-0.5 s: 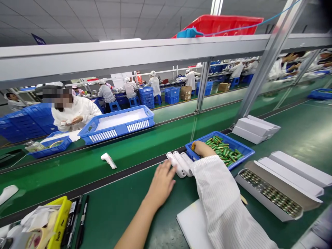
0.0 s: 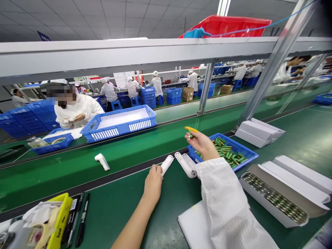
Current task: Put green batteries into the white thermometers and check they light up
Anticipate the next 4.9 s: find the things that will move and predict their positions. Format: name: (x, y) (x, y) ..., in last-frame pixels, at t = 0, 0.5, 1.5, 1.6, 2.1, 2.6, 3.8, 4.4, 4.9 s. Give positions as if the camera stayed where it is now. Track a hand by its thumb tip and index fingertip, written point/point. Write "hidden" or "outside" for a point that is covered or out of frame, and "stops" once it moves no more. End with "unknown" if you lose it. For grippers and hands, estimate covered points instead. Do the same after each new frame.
white thermometer: (166, 165) (113, 173) (103, 181) (105, 182) (104, 183) (65, 219) (56, 195) (81, 185) (68, 186)
green battery: (189, 136) (138, 157) (124, 200) (131, 216) (152, 219) hidden (114, 196) (123, 191) (117, 192)
green battery: hidden hidden (142, 188) (142, 189) hidden hidden (130, 201) (130, 181) (112, 192)
left hand: (160, 179)/(164, 173) (95, 157)/(104, 150) (87, 159)/(97, 151) (90, 159)/(100, 152) (92, 157)/(102, 153) (81, 162)/(91, 160) (77, 161)/(88, 154) (93, 159)/(101, 154) (80, 166)/(91, 165)
right hand: (189, 132)/(189, 130) (139, 157)/(143, 155) (124, 187)/(126, 191) (125, 186)/(125, 192) (149, 201)/(152, 202) (158, 214)/(156, 220) (105, 205)/(118, 200) (126, 177)/(125, 175) (107, 209)/(107, 184)

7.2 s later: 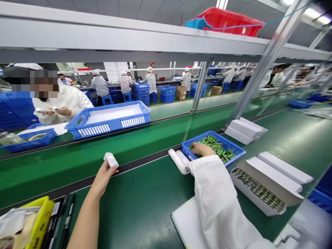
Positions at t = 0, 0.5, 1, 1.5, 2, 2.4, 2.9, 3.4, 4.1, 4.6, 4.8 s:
white thermometer: (177, 162) (177, 162) (177, 161) (155, 161) (94, 189) (101, 185) (104, 184) (115, 182) (122, 157) (120, 171) (132, 164)
green battery: hidden hidden hidden (170, 130) (96, 198) (100, 198) (106, 196) hidden hidden hidden hidden
green battery: hidden hidden hidden hidden hidden (113, 186) (122, 167) (117, 187) hidden hidden hidden
left hand: (117, 165)/(113, 156) (123, 161)/(119, 155) (188, 184)/(189, 167) (152, 162)/(149, 150) (38, 169)/(52, 154) (38, 169)/(49, 157) (43, 168)/(57, 155) (60, 167)/(75, 156) (92, 160)/(94, 142) (76, 195)/(98, 163) (101, 183)/(114, 150)
right hand: (189, 147)/(191, 147) (186, 151)/(187, 151) (189, 140)/(190, 141) (173, 123)/(172, 128) (95, 218)/(104, 215) (104, 192)/(108, 184) (118, 169)/(121, 164) (111, 194)/(112, 187) (119, 169)/(115, 161) (111, 183)/(118, 194) (120, 174)/(130, 185)

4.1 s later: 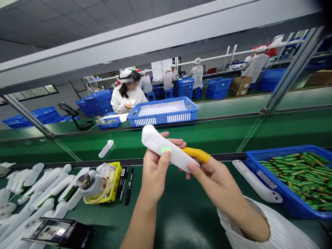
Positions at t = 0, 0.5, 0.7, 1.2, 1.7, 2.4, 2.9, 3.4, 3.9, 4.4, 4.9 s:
white thermometer: (169, 150) (166, 162) (178, 159) (168, 150) (154, 150) (135, 148) stops
white thermometer: (256, 183) (256, 183) (256, 183) (256, 183) (256, 183) (256, 183) (238, 176) (167, 167) (156, 168) (158, 169) (166, 172)
green battery: hidden hidden hidden hidden hidden hidden (282, 136) (195, 167) (168, 181) (170, 181) (183, 189)
green battery: hidden hidden hidden hidden hidden hidden (287, 148) (224, 195) (194, 214) (193, 189) (179, 183)
left hand: (169, 146)/(166, 132) (166, 172)/(172, 150) (182, 169)/(183, 142) (173, 148)/(175, 144) (160, 157)/(156, 149) (226, 177)/(230, 168) (233, 191)/(237, 182) (155, 143)/(158, 137) (143, 143)/(148, 137) (143, 144)/(148, 138) (145, 149)/(150, 141)
right hand: (186, 161)/(179, 153) (182, 172)/(182, 184) (189, 166)/(193, 180) (248, 133)/(242, 142) unknown

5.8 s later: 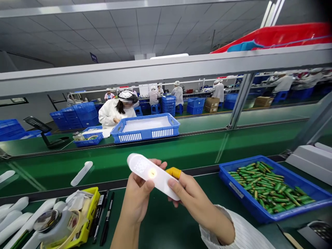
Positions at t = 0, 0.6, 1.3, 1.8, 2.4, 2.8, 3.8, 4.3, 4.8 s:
white thermometer: (154, 176) (163, 166) hidden hidden (133, 181) stops
open white box of batteries: outside outside outside outside outside (211, 227) (205, 212) stops
small cream-handled knife: (292, 239) (292, 239) (292, 239) (292, 239) (292, 239) (292, 239) (216, 200) (206, 204) (202, 216)
left hand: (153, 176)/(154, 161) (163, 167)/(161, 159) unknown
right hand: (167, 179)/(167, 191) (164, 170)/(168, 182) outside outside outside (221, 232)/(217, 204) (219, 203)/(225, 209) (208, 202)/(206, 213) (200, 214)/(196, 220)

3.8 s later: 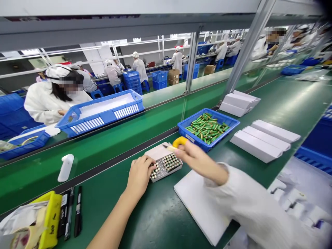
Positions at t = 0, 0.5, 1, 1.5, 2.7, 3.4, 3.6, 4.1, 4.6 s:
small cream-handled knife: (173, 149) (167, 155) (164, 165) (165, 166) (170, 155) (171, 156) (202, 131) (183, 145) (172, 153)
pair of green batteries: hidden (152, 159) (155, 158) (156, 157) (158, 169) (168, 168) hidden hidden hidden
left hand: (154, 166)/(156, 165) (149, 158)/(147, 158) (153, 160)/(150, 153) (154, 160)/(151, 154) (160, 168)/(161, 166) (146, 157)/(145, 156) (151, 162)/(149, 158) (155, 165)/(156, 163) (152, 159)/(151, 159)
right hand: (173, 150)/(179, 153) (166, 153)/(167, 162) (160, 165)/(160, 171) (160, 165)/(161, 173) (161, 161)/(161, 163) (163, 165)/(166, 163) (191, 135)/(193, 133) (176, 149)/(173, 146) (169, 156)/(168, 163)

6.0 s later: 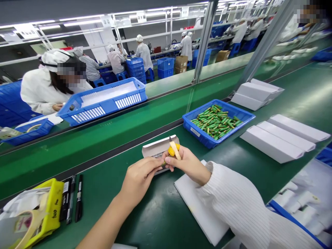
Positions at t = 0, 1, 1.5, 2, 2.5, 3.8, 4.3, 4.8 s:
small cream-handled knife: (175, 149) (198, 133) (167, 158) (166, 162) (167, 163) stops
pair of green batteries: hidden hidden (157, 162) (153, 153) (157, 153) stops
left hand: (159, 167)/(167, 164) (158, 162)/(159, 161) (157, 163)/(161, 163) (148, 150)/(149, 144) (156, 157)/(153, 151) (156, 158)/(151, 154) stops
right hand: (163, 158)/(165, 158) (190, 135)/(192, 131) (160, 164)/(162, 165) (162, 160)/(169, 170) stops

